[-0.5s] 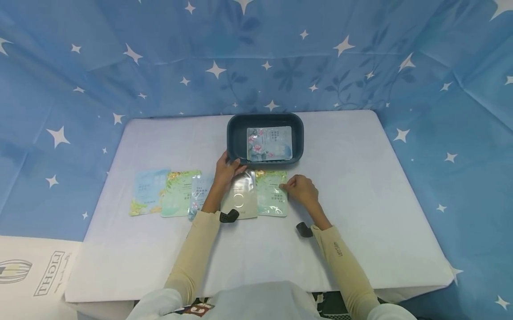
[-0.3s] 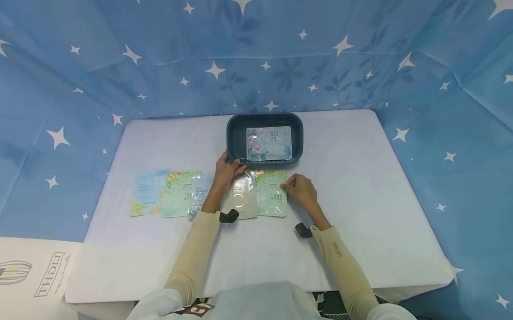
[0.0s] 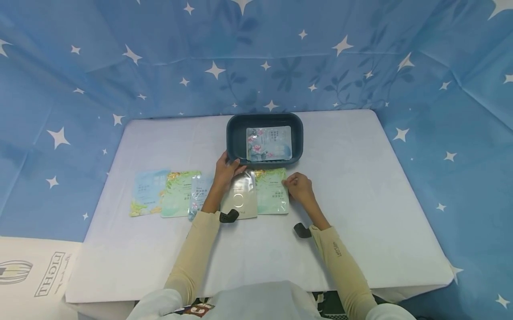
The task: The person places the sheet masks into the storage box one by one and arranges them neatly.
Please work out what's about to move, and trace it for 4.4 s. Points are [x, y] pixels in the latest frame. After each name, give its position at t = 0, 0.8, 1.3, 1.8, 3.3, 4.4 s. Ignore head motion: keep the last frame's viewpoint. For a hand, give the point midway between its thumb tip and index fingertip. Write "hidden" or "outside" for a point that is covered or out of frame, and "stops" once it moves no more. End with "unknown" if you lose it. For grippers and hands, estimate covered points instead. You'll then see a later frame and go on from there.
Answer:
green floral sheet mask packet: [273, 191] [273, 190] [278, 194] [284, 190] [277, 148] [269, 145]
right hand: [289, 182] [287, 183] [290, 184] [293, 178] [282, 135] [273, 135]

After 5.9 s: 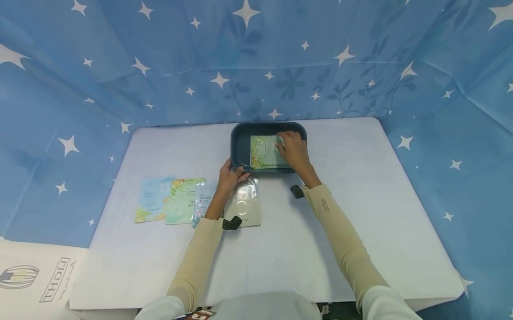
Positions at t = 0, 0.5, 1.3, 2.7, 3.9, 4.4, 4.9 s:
silver sheet mask packet: [243, 202] [243, 202] [243, 202] [243, 202] [248, 202] [252, 202] [254, 201]
right hand: [281, 140] [282, 145] [279, 161] [261, 203] [268, 203] stops

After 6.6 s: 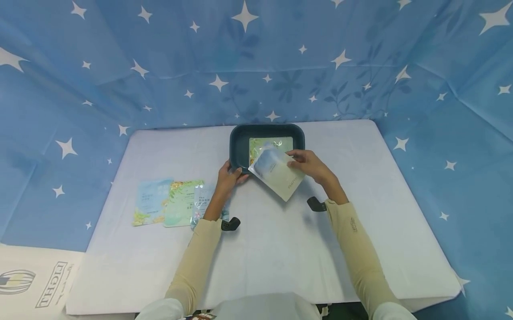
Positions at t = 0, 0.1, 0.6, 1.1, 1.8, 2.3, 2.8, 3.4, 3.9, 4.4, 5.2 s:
silver sheet mask packet: [277, 172] [276, 169] [271, 158] [273, 156] stops
left hand: [241, 164] [241, 164] [241, 163] [241, 163] [241, 164] [241, 164] [241, 163] [242, 164] [241, 163] [237, 163] [208, 182]
right hand: [291, 159] [290, 157] [286, 145] [287, 140] [290, 143] [293, 152] [292, 152] [294, 152] [307, 154] stops

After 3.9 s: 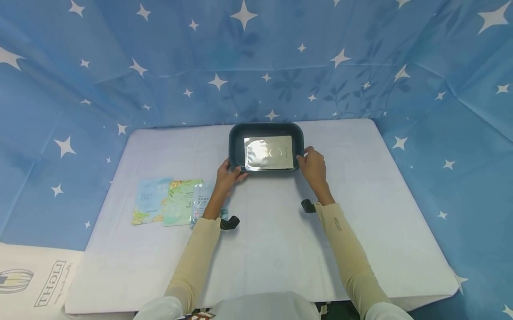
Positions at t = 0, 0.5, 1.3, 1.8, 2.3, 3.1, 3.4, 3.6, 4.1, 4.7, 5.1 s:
blue sheet mask packet with pink flowers: [204, 203] [204, 203] [204, 203] [210, 205] [211, 204] [212, 199] [216, 194] [221, 189] [244, 178] [253, 174] [255, 161]
left hand: [240, 162] [236, 162] [207, 181] [201, 190] [201, 191] [203, 190] [207, 184] [212, 181] [232, 174] [235, 171] [235, 165]

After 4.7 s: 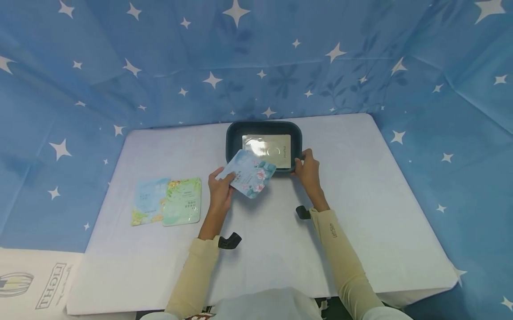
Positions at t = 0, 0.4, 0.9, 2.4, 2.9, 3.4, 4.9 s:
blue sheet mask packet with pink flowers: [248, 173] [249, 160] [253, 153] [265, 154] stops
left hand: [232, 170] [232, 163] [241, 153] [258, 162] [257, 164] [256, 163] [224, 175]

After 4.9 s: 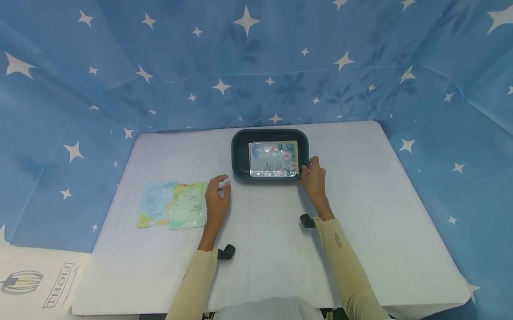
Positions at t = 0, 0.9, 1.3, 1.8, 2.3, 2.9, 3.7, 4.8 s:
green floral sheet mask packet: [188, 205] [189, 203] [192, 204] [194, 204] [193, 206] [194, 207] [204, 197] [252, 173]
left hand: [230, 180] [193, 195] [196, 194] [193, 192] [185, 195] [178, 193] [196, 188] [242, 172]

